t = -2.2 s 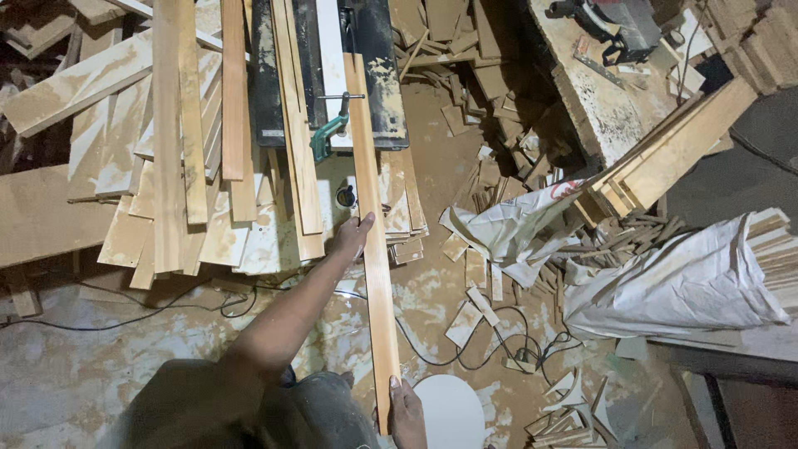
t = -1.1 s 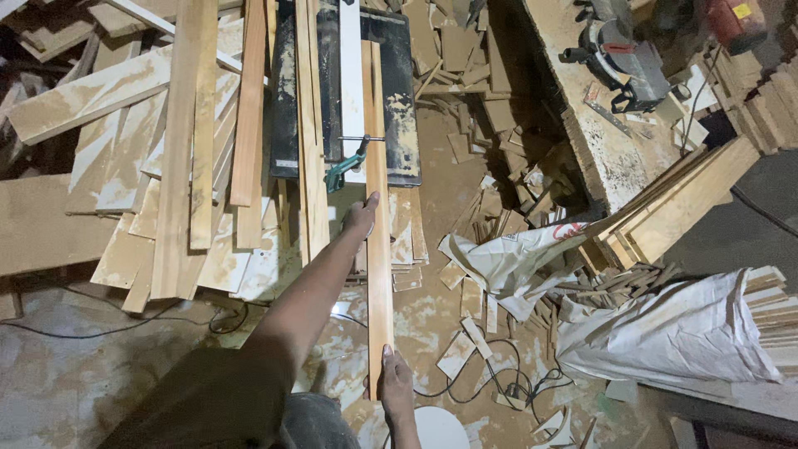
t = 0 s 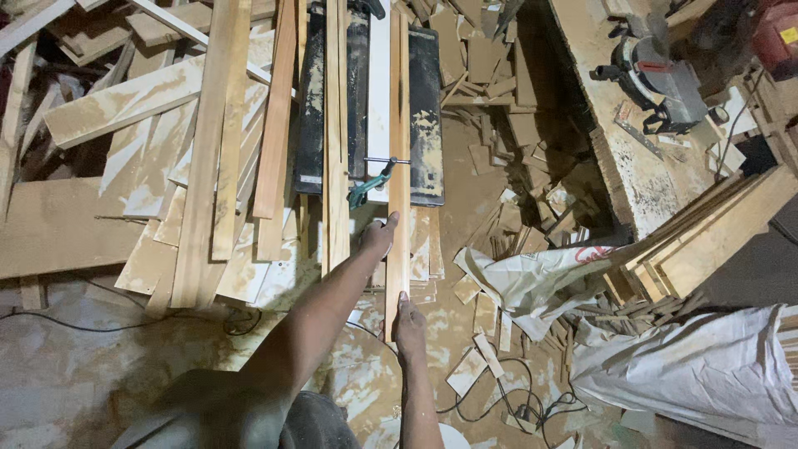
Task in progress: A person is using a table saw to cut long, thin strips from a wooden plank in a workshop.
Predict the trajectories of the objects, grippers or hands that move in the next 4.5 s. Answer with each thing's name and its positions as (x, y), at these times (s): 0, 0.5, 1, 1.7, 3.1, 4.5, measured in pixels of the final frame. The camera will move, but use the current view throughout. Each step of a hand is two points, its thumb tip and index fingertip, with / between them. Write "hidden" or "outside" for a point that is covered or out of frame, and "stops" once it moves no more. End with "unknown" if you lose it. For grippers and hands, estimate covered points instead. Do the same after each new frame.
light tan wooden plank: (399, 172) (404, 145) (403, 113) (404, 81) (483, 219) (300, 137)
left hand: (399, 213)/(391, 230) (398, 211)/(389, 228) (401, 210)/(391, 228) (403, 206)/(393, 225) (430, 313)/(409, 323) (342, 236)/(332, 251)
right hand: (391, 293)/(379, 308) (393, 263)/(383, 289) (394, 236)/(388, 262) (403, 212)/(397, 232) (431, 369)/(418, 371) (323, 305)/(350, 283)

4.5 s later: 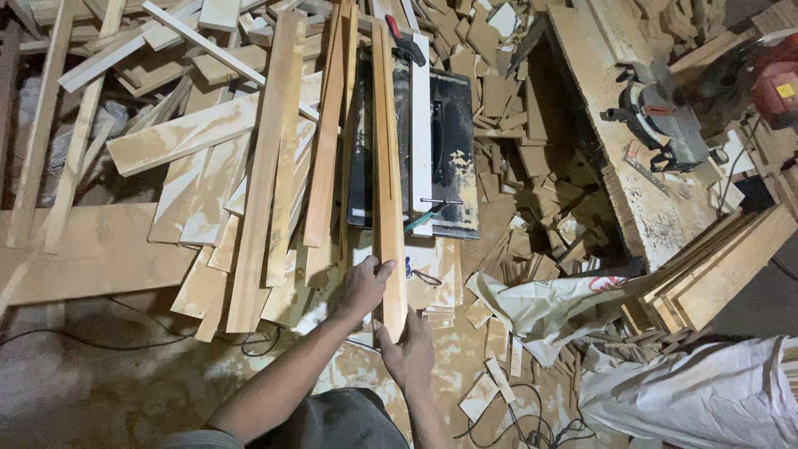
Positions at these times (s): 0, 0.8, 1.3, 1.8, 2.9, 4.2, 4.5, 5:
light tan wooden plank: (389, 181) (384, 176) (385, 217) stops
reddish wooden plank: (328, 131) (328, 128) (312, 131) (404, 166) (565, 371) (512, 405) (494, 398) (458, 390)
left hand: (392, 261)/(380, 275) (326, 234)/(307, 225) (314, 230)/(313, 236) (387, 361)/(363, 337) (594, 384)/(576, 354) (519, 398)/(500, 411) (499, 379)/(484, 395) (457, 330)/(450, 350)
right hand: (379, 326)/(400, 306) (380, 327)/(408, 306) (395, 321)/(413, 300) (382, 329)/(380, 313) outside outside outside outside

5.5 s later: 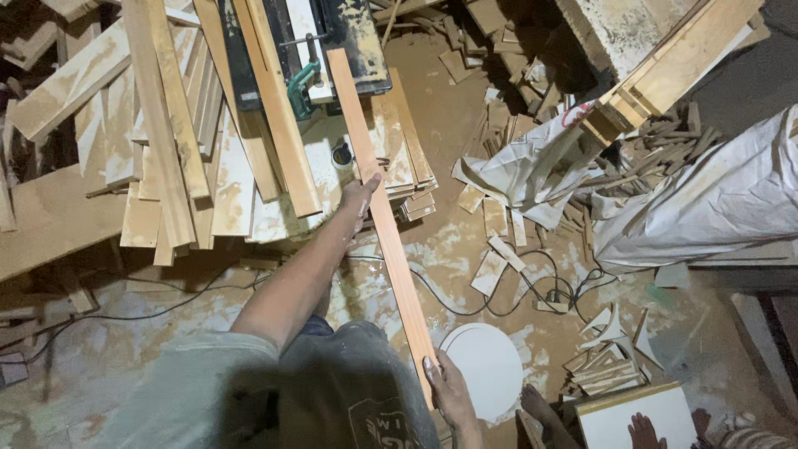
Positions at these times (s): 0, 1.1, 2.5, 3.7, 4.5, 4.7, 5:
reddish wooden plank: (383, 224) (510, 243) (475, 208) (417, 216) (433, 240) stops
left hand: (377, 172)/(371, 186) (469, 154)/(471, 147) (466, 269)/(463, 269) (356, 96)/(369, 101) (357, 121)/(358, 132) (352, 128)/(348, 137) (356, 120)/(344, 128)
right hand: (427, 360)/(419, 353) (570, 416)/(608, 396) (480, 326)/(508, 307) (503, 380)/(503, 374) (538, 384)/(540, 381) (532, 388)/(537, 387) (516, 381)/(526, 385)

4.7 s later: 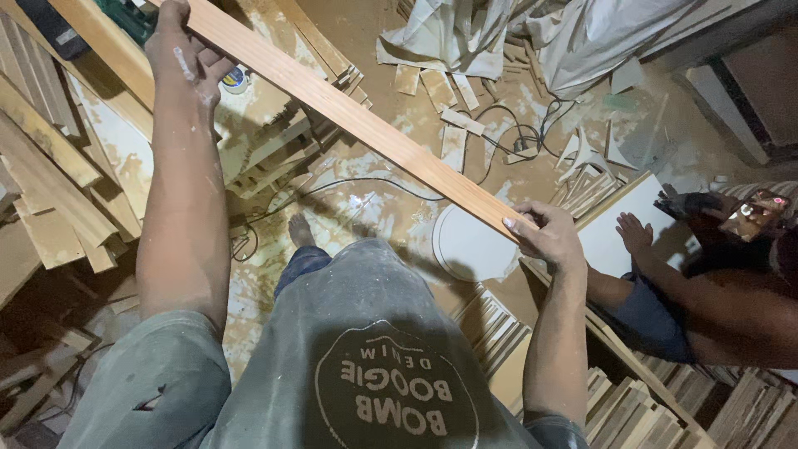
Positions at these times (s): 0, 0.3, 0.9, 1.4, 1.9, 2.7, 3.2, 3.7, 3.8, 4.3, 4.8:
reddish wooden plank: (353, 118) (353, 121) (349, 122) (298, 128) (283, 119) (258, 90) (245, 74) (234, 61) (231, 55) (217, 36) (206, 19)
left hand: (190, 12)/(194, 27) (193, 2)/(189, 22) (334, 93)/(332, 98) (266, 75)/(271, 81) (240, 61)/(252, 77) (211, 30)/(234, 51) (199, 21)/(225, 53) (209, 30)/(233, 59) (212, 32)/(235, 60) (214, 28)/(233, 52) (215, 28)/(230, 53)
right hand: (509, 222)/(514, 219) (493, 223)/(504, 223) (464, 283)/(470, 261) (402, 260)/(397, 255) (380, 233)/(381, 245) (345, 200)/(351, 217) (327, 182)/(333, 198) (316, 166)/(317, 176) (314, 163)/(316, 177) (305, 147)/(307, 158) (298, 132)/(302, 148)

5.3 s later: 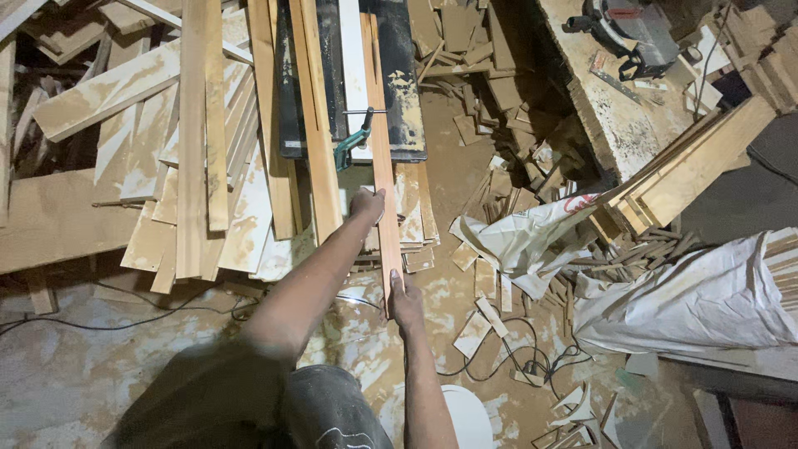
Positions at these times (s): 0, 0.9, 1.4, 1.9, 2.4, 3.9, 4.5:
reddish wooden plank: (383, 166) (382, 122) (381, 107) (379, 97) (380, 95) (377, 64) (375, 55)
left hand: (383, 190)/(376, 199) (299, 227)/(285, 215) (283, 308)/(272, 291) (257, 334)/(244, 324) (236, 341)/(224, 341) (235, 336)/(214, 309) (236, 332)/(215, 321)
right hand: (393, 273)/(385, 283) (393, 231)/(386, 240) (393, 213)/(386, 227) (392, 199)/(386, 215) (390, 182)/(388, 201) (387, 150)/(385, 170) (384, 139)/(390, 161)

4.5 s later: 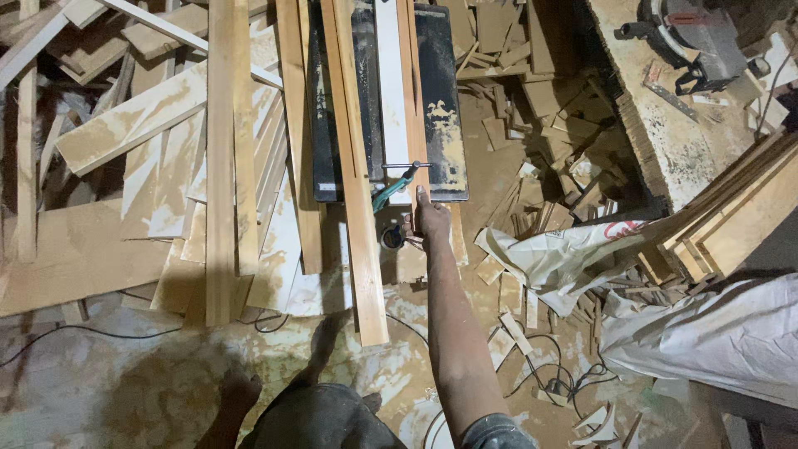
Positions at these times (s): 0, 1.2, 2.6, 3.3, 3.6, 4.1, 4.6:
reddish wooden plank: (413, 94) (413, 89) (626, 163) (503, 259) (413, 224) (343, 103) (346, 117)
left hand: (259, 370)/(237, 359) (263, 368)/(237, 351) (236, 275)/(227, 280) (526, 285)/(517, 261) (407, 181)/(398, 177) (320, 215)/(319, 220) (363, 179)/(359, 193)
right hand: (419, 184)/(424, 207) (419, 167)/(420, 206) (525, 326)/(516, 343) outside (427, 416)/(445, 388) (356, 244)/(379, 231) (353, 264)/(382, 231)

